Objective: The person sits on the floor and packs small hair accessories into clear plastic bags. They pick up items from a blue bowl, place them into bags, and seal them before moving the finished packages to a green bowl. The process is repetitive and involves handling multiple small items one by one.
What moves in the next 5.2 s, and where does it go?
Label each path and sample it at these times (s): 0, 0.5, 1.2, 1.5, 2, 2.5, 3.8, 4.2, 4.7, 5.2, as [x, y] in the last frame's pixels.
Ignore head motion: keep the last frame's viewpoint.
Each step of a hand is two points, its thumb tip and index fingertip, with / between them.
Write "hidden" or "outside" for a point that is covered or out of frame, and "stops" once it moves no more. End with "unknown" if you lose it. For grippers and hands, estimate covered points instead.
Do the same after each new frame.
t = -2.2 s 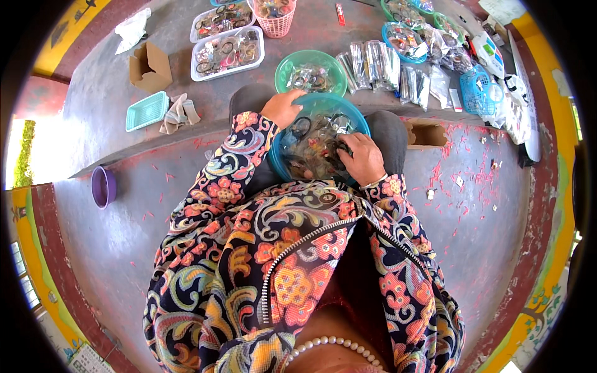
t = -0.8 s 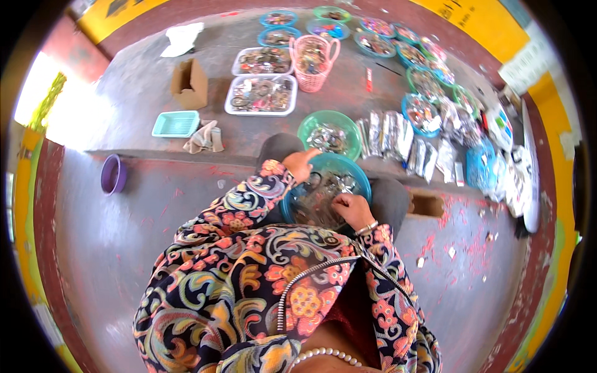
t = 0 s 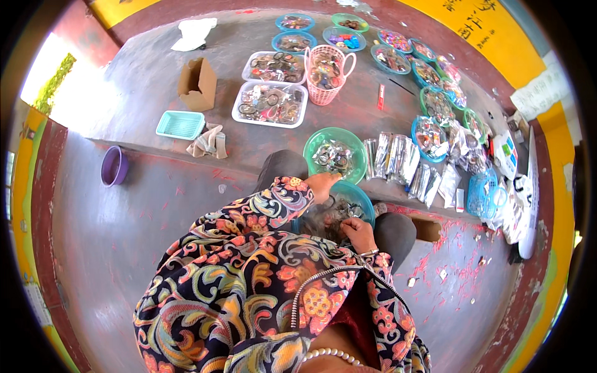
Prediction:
blue plastic bowl: [333, 217] [344, 212] [350, 211] stops
bagged hair tie with red bead: hidden [339, 223] [356, 222] [360, 200] [356, 193] [352, 195] [366, 188] [359, 193] [354, 193] [351, 184]
left hand: [326, 188]/[337, 179] [331, 189]/[342, 176] [343, 178]/[343, 172] [356, 186]/[358, 191] [353, 190]/[355, 188] [350, 193]/[352, 192] [351, 183]/[352, 184] [352, 175]/[350, 186] [352, 183]/[351, 190] [346, 180]/[348, 181]
right hand: [342, 226]/[341, 227] [344, 224]/[343, 224] [360, 212]/[356, 212] [371, 201]/[369, 201] [365, 192]/[363, 190] [359, 195]/[359, 191] [379, 188]/[375, 187] [376, 190]/[368, 192] [373, 187]/[366, 189] [378, 185]/[369, 186]

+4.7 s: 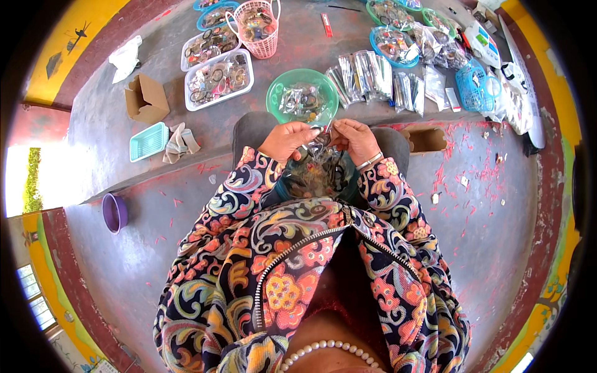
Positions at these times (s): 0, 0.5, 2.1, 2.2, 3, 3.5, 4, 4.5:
bagged hair tie with red bead: [321, 139] [314, 130] [318, 138] [317, 138] [313, 136] [281, 79] hidden hidden
left hand: [312, 130]/[315, 136] [305, 129]/[309, 129] [316, 134]/[316, 138] [314, 132]/[315, 136] [312, 133]/[315, 131] [280, 84]/[278, 81] [300, 94]/[296, 90] [302, 110]/[300, 119]
right hand: [339, 123]/[333, 128] [345, 119]/[335, 124] [330, 131]/[326, 129] [329, 131]/[325, 129] [320, 145]/[316, 144] [310, 159]/[310, 165] [307, 164]/[308, 170] [368, 117]/[359, 121]

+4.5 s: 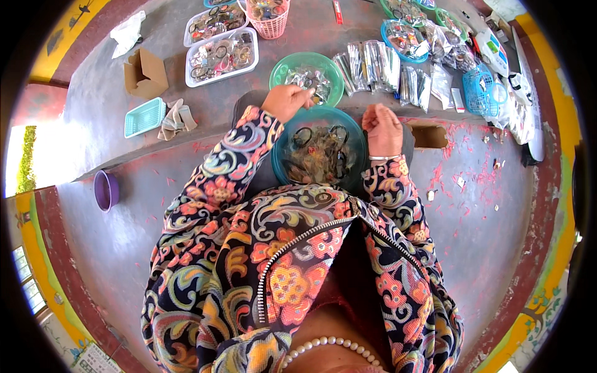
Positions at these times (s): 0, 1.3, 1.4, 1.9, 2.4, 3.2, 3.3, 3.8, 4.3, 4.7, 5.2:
bagged black hair tie: [302, 138] [306, 140] [312, 126] [337, 114] [330, 125] [323, 136] [325, 138] [322, 125] [319, 122] [298, 84] hidden
left hand: [311, 93]/[307, 102] [295, 121]/[298, 124] [292, 111]/[297, 113] [317, 120]/[317, 115] [317, 123]/[321, 123] [316, 121]/[319, 120] [318, 122]/[321, 123] [314, 121]/[316, 122] [311, 120]/[314, 120] [290, 86]/[293, 88] [293, 82]/[296, 80]
right hand: [379, 108]/[370, 110] [363, 114]/[353, 119] [359, 115]/[349, 119] [348, 120]/[341, 123] [345, 121]/[341, 125] [341, 124]/[339, 125] [344, 123]/[341, 123] [339, 126]/[337, 128] [334, 130]/[334, 134] [327, 144]/[327, 144] [322, 152]/[322, 155]

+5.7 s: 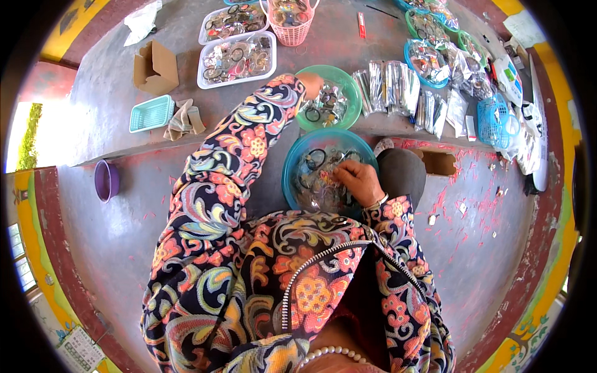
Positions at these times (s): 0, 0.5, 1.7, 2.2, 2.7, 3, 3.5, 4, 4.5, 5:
bagged black hair tie with tan bead: [316, 159] [324, 154] [337, 135] [363, 140] [359, 147] [358, 144] [360, 145] [361, 137] [358, 136] [322, 77]
left hand: [316, 91]/[318, 90] [323, 147]/[331, 142] [321, 126]/[320, 125] [351, 144]/[350, 143] [343, 137]/[344, 143] [341, 133]/[343, 140] [342, 137]/[344, 141] [344, 140]/[343, 144] [343, 137]/[346, 140] [310, 82]/[307, 82]
right hand: [340, 171]/[338, 173] [377, 141]/[370, 145] [375, 139]/[365, 144] [375, 142]/[366, 141] [368, 143]/[361, 146] [364, 144]/[359, 146] [368, 144]/[362, 146] [365, 144]/[360, 148] [361, 146]/[358, 150] [358, 149]/[352, 155]

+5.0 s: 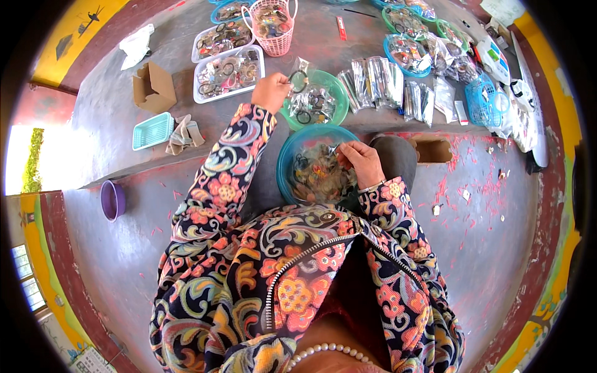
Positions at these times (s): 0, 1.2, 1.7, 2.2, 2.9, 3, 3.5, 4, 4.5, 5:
blue plastic bowl: [322, 168] [325, 169] [324, 161] [322, 163] [324, 156] stops
bagged pale hair tie with pink bead: hidden hidden [341, 162] [341, 155] [339, 136] [338, 135] [337, 147] [339, 134] stops
left hand: [292, 88]/[289, 88] [333, 126]/[330, 124] [321, 125]/[326, 112] [323, 124]/[328, 112] [308, 103]/[318, 110] [323, 122]/[330, 129] [328, 137]/[327, 142] [325, 131]/[330, 133] [320, 127]/[327, 132] [315, 121]/[323, 128]
right hand: [345, 145]/[339, 152] [369, 141]/[363, 143] [355, 166]/[356, 160] [362, 145]/[360, 148] [370, 134]/[367, 138] [368, 137]/[364, 140] [349, 143]/[344, 141] [354, 141]/[350, 144] [339, 154]/[335, 158] [342, 155]/[338, 153]

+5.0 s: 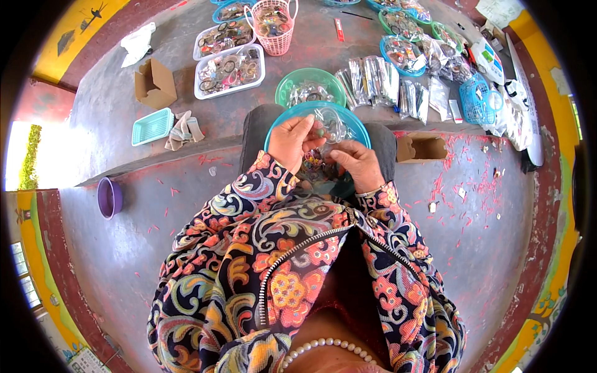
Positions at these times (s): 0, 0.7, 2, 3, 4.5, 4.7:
blue plastic bowl: [317, 149] [317, 149] [237, 163] [201, 201] [168, 232] [172, 228]
bagged pale hair tie with pink bead: [330, 131] [338, 142] [318, 143] [247, 110] [220, 121] [233, 127]
left hand: [310, 119]/[317, 125] [329, 142]/[332, 141] [209, 143]/[201, 137] [168, 214]/[159, 208] [183, 243]/[164, 236] [178, 249]/[160, 243]
right hand: [336, 152]/[332, 150] [349, 144]/[346, 142] [323, 130]/[322, 132] [251, 97]/[250, 100] [218, 104]/[212, 108] [232, 114]/[227, 119]

